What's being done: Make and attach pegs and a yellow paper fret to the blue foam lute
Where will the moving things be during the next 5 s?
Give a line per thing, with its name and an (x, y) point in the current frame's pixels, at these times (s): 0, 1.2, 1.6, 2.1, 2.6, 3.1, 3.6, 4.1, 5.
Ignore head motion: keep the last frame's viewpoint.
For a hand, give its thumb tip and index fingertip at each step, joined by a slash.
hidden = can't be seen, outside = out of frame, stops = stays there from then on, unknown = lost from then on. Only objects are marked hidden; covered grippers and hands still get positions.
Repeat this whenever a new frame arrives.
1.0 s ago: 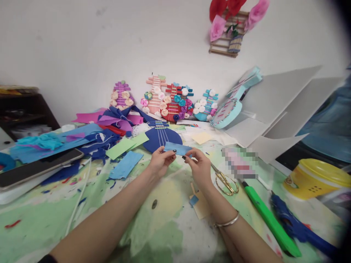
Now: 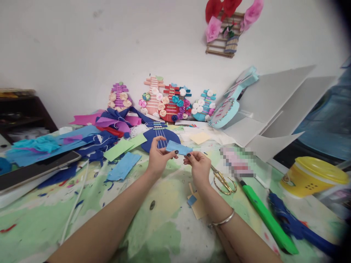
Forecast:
light blue paper strip: (179, 149) (179, 150) (178, 151) (180, 155) (185, 152) (184, 153) (185, 153) (184, 154) (178, 160)
left hand: (178, 151)/(167, 140) (176, 150)/(168, 152) (175, 150)/(166, 144) (178, 154)/(173, 152) (178, 154)/(173, 146) (174, 154)/(170, 153) (179, 157)/(175, 151) (176, 154)/(173, 154) (177, 155)/(169, 149)
right hand: (188, 153)/(189, 155) (186, 152)/(189, 154) (185, 153)/(186, 151) (181, 160)/(180, 161) (187, 157)/(185, 159) (185, 159)/(184, 160) (186, 157)/(185, 159) (183, 157)/(181, 160) (177, 161)/(175, 165)

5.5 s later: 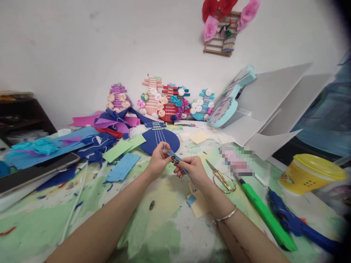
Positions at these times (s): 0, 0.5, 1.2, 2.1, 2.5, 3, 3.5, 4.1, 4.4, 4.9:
left hand: (178, 156)/(169, 150) (172, 156)/(165, 149) (179, 156)/(175, 153) (176, 156)/(172, 152) (177, 158)/(170, 155) (176, 151)/(175, 153) (172, 154)/(173, 156) stops
right hand: (176, 161)/(175, 166) (176, 166)/(175, 174) (178, 161)/(175, 165) (172, 163)/(171, 172) (178, 172)/(173, 169) (182, 171)/(178, 165) stops

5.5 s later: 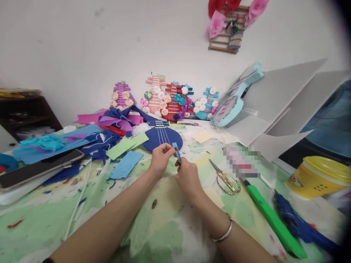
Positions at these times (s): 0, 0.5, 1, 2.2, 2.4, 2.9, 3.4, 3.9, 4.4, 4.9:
light blue paper strip: (178, 153) (175, 155) (179, 153) (175, 156) (173, 158) (173, 159) (177, 160) (176, 162) (174, 161) (173, 161)
left hand: (177, 150)/(174, 152) (175, 146)/(175, 149) (183, 151)/(180, 153) (179, 148)/(174, 151) (178, 149)/(171, 152) (178, 149)/(171, 153) (182, 150)/(178, 152) (180, 151)/(179, 144) (179, 150)/(174, 147) (176, 150)/(171, 147)
right hand: (182, 172)/(176, 165) (181, 173)/(175, 166) (183, 167)/(177, 166) (174, 163)/(171, 166) (172, 165)/(171, 170) (170, 170)/(168, 171) (179, 172)/(172, 169) (176, 172)/(170, 170) (173, 172)/(168, 172) (173, 172)/(171, 171)

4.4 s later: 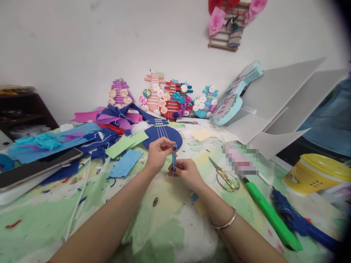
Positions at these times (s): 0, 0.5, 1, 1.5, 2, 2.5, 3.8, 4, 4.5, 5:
light blue paper strip: (174, 159) (174, 160) (174, 160) (177, 164) (177, 166) (173, 200) (175, 228) (170, 219) (172, 190) (175, 167)
dark blue hot glue gun: (291, 216) (291, 216) (291, 216) (291, 216) (291, 216) (291, 216) (291, 216) (291, 216) (291, 217) (319, 201)
left hand: (179, 148)/(175, 146) (177, 148)/(172, 145) (177, 149)/(171, 147) (180, 152)/(174, 149) (181, 161)/(178, 158) (173, 182)/(170, 178) (178, 222)/(180, 212) (171, 213)/(173, 204) (172, 184)/(173, 180) (174, 163)/(175, 161)
right hand: (173, 170)/(169, 171) (174, 170)/(171, 169) (173, 169)/(173, 171) (178, 168)/(180, 170) (178, 169)/(179, 172) (170, 202)/(175, 207) (181, 236)/(175, 233) (257, 230)/(240, 206) (325, 251)/(303, 222) (311, 225)/(297, 212)

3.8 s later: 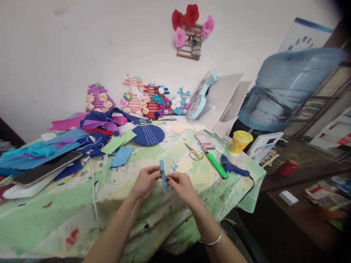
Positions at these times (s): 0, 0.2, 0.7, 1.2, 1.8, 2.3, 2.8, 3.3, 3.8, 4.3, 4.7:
light blue paper strip: (163, 177) (160, 173) (160, 162) (160, 150) (161, 154) (161, 155) (161, 155) (161, 155) (160, 153) stops
dark blue hot glue gun: (230, 167) (230, 167) (231, 168) (232, 151) (175, 153) (174, 154) stops
left hand: (165, 172)/(166, 169) (161, 170)/(161, 167) (159, 158)/(160, 157) (160, 147)/(160, 146) (160, 152)/(161, 150) (161, 153)/(162, 151) (161, 153)/(162, 150) (161, 153)/(162, 151) (160, 151)/(161, 149) stops
right hand: (167, 179)/(164, 180) (204, 169)/(198, 162) (240, 177)/(234, 168) (225, 161)/(222, 158) (171, 159)/(170, 164) (169, 160)/(170, 166) stops

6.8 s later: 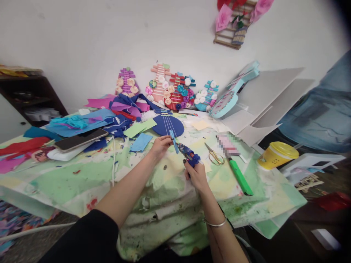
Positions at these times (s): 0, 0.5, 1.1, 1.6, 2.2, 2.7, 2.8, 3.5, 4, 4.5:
dark blue hot glue gun: (189, 154) (188, 154) (188, 155) (187, 158) (188, 159) stops
right hand: (185, 161)/(187, 176) (184, 161)/(186, 173) (184, 162)/(186, 174) (184, 165)/(187, 178) (184, 166)/(187, 180) stops

